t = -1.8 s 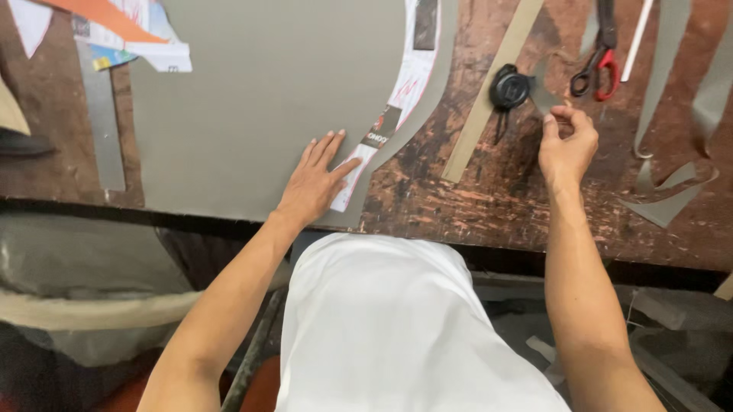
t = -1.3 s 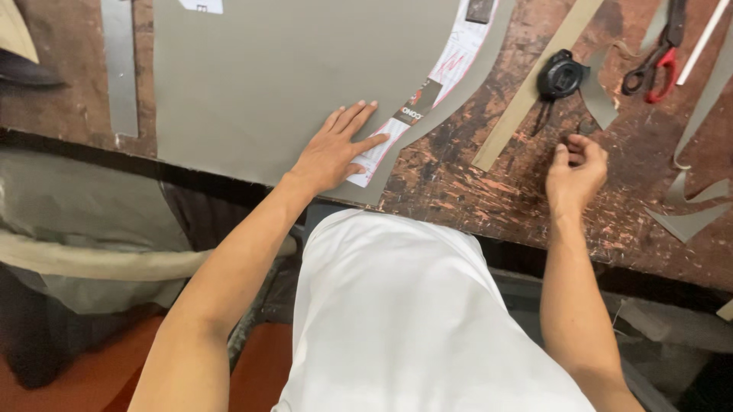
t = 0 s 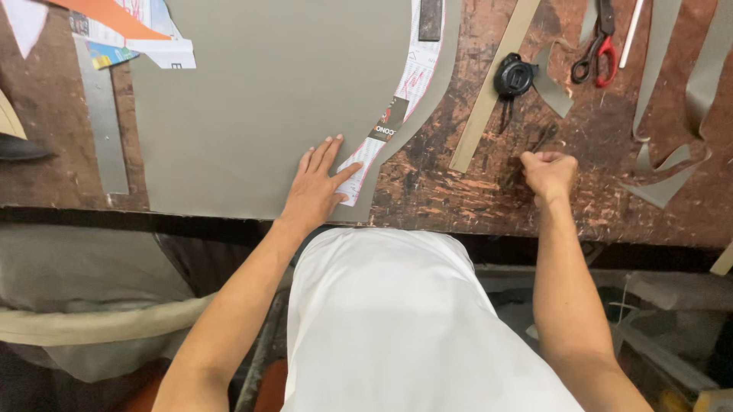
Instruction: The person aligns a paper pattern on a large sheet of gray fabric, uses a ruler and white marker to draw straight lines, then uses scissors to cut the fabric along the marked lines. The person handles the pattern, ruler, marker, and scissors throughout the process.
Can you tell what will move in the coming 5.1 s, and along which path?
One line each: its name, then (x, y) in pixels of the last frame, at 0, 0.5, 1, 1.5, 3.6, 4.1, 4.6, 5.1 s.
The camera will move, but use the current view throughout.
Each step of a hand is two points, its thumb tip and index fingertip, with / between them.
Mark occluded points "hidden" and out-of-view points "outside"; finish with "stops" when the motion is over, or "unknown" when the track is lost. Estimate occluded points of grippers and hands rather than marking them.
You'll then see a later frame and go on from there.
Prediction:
steel wrench: (530, 154) (344, 146) (345, 135) stops
left hand: (345, 200)/(362, 164) (313, 202)/(306, 139) (289, 199)/(283, 143) (293, 180)/(296, 154) unknown
right hand: (522, 145)/(529, 152) (323, 139)/(336, 146) (291, 150)/(307, 163) (387, 209)/(387, 212) outside outside outside (697, 65)/(712, 40)

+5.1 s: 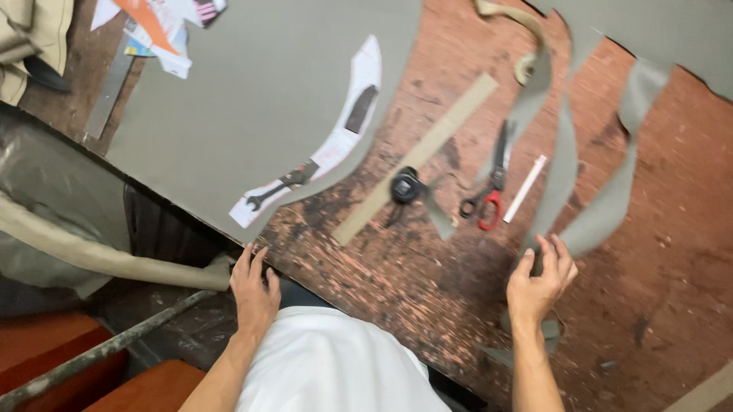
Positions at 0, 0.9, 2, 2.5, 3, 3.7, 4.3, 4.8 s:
round metal disc weight: (526, 69) hidden hidden (510, 82) (369, 88) (342, 204) (345, 205) (348, 208)
left hand: (270, 272)/(263, 251) outside outside (108, 117)/(81, 96) (160, 198)/(158, 184) (236, 210)/(239, 200) (269, 194)/(271, 179) (287, 159)/(310, 148)
right hand: (529, 254)/(538, 239) (482, 61)/(500, 62) unknown

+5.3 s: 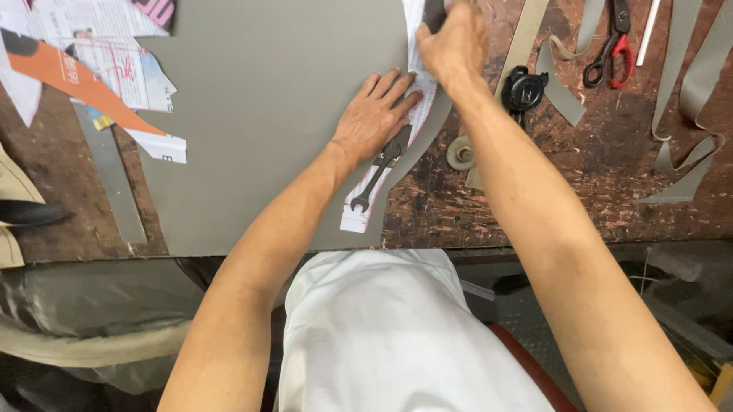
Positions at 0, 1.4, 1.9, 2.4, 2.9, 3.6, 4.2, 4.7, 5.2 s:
white marker: (648, 31) (648, 31) outside (600, 43) (537, 76) (481, 181) (419, 233) (421, 236) (419, 239)
tan ruler strip: (513, 63) (513, 63) (513, 63) (513, 63) (536, 59) (416, 180) (376, 248) (372, 248) (370, 250)
red and black scissors: (615, 41) (615, 41) (615, 41) (630, 12) (626, 4) stops
black tape measure: (522, 90) (522, 90) (522, 90) (598, 63) (610, 56) stops
left hand: (423, 113)/(439, 76) (356, 85)/(371, 42) (369, 232)/(371, 210) (348, 285)/(342, 270) (375, 269)/(372, 256) (358, 262)/(336, 257) (353, 245)/(342, 225) stops

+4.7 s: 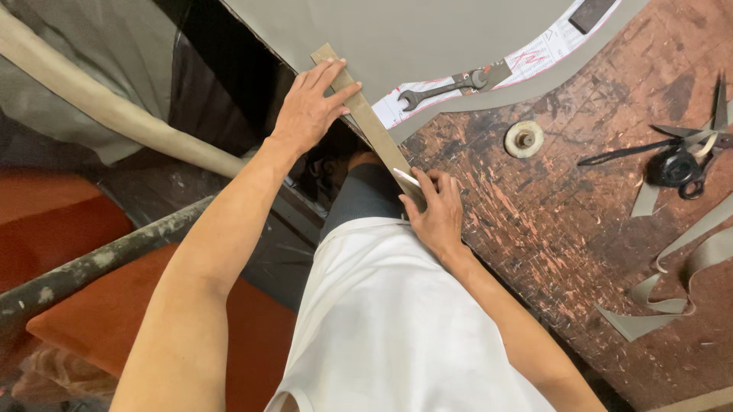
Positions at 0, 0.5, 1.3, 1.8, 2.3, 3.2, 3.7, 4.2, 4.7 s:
steel wrench: (442, 89) (442, 89) hidden hidden hidden hidden (446, 79) (450, 88) (477, 142)
white marker: (407, 177) (404, 176) (597, 205) (617, 217) hidden hidden (526, 191) stops
tan ruler strip: (371, 126) (369, 124) (581, 155) (617, 178) hidden hidden (595, 200) stops
left hand: (356, 106)/(371, 74) (356, 104)/(369, 71) (379, 109)/(381, 82) (392, 112)/(411, 75) (386, 114)/(450, 71) (378, 107)/(459, 68) (378, 109)/(448, 73) (376, 110)/(445, 75) (379, 112)/(452, 78)
right hand: (403, 199)/(414, 169) (401, 196)/(412, 167) (549, 207)/(585, 199) (584, 213)/(605, 216) (540, 120)/(550, 133) (450, 81)/(464, 99) (439, 70)/(446, 93) (421, 82)/(430, 97) (455, 145)/(464, 159)

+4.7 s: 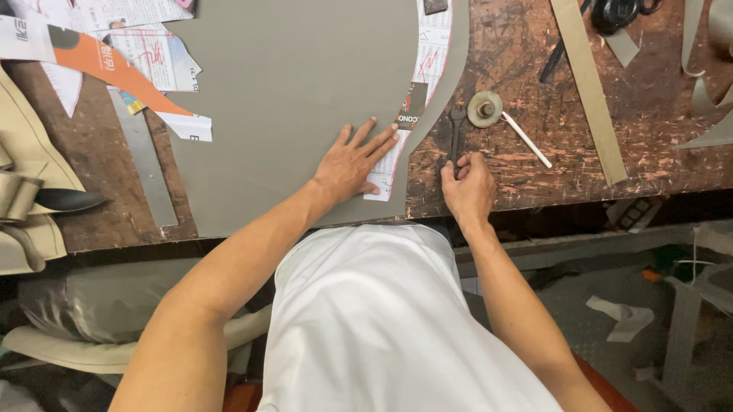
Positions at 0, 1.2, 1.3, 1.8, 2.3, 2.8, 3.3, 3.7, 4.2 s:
steel wrench: (456, 140) (451, 143) (440, 149) (400, 150) stops
flat dark metal weight: (435, 6) (435, 6) (435, 6) (435, 6) (435, 6) (435, 6) outside outside (485, 36)
curved white paper pattern: (428, 57) (431, 58) (431, 55) (431, 55) (431, 55) (431, 55) (431, 55) (437, 39) (437, 42)
left hand: (377, 197)/(399, 133) (375, 193)/(405, 124) (375, 194)/(404, 118) (371, 193)/(407, 115) (371, 197)/(408, 120) (417, 114)/(423, 77) (419, 75)/(440, 36) (428, 44)/(452, 6) (449, 56)/outside
right hand: (446, 163)/(461, 164) (435, 162)/(447, 160) (422, 168)/(432, 165) (384, 161)/(400, 153) (385, 159)/(400, 154) (448, 81)/(454, 80) outside outside (474, 22)/(496, 21)

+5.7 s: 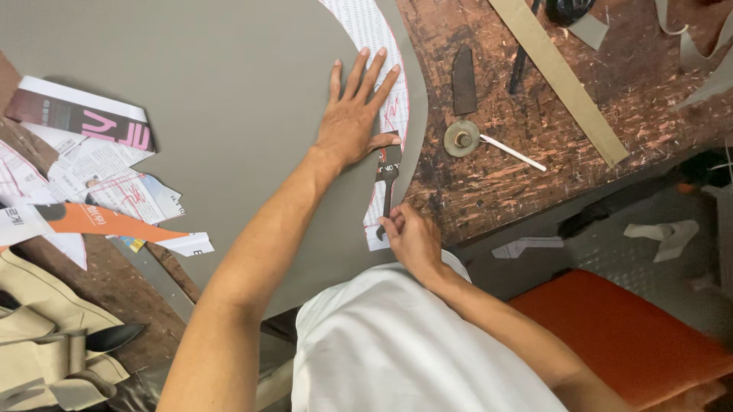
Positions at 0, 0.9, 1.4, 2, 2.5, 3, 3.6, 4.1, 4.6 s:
flat dark metal weight: (464, 80) (464, 80) (464, 80) (464, 80) (462, 82) (392, 45) (365, 18) stops
white marker: (513, 153) (513, 153) (513, 153) (513, 153) (513, 153) (513, 153) (505, 148) (498, 143) (601, 90)
tan ruler strip: (554, 73) (554, 73) (554, 73) (554, 73) (554, 73) (554, 73) (554, 73) (554, 73) (524, 31)
left hand: (403, 149)/(401, 60) (409, 156)/(407, 63) (409, 154)/(403, 62) (410, 152)/(406, 59) (404, 148)/(401, 59) (399, 148)/(365, 45) (402, 149)/(363, 43) (404, 149)/(387, 52) (391, 185)/(365, 156)
right hand: (381, 221)/(393, 220) (376, 227)/(390, 222) (377, 228)/(391, 225) (382, 217)/(392, 221) (450, 103)/(476, 87) (388, 75)/(405, 47) (373, 26)/outside (503, 143)/(507, 128) (571, 115)/(589, 97)

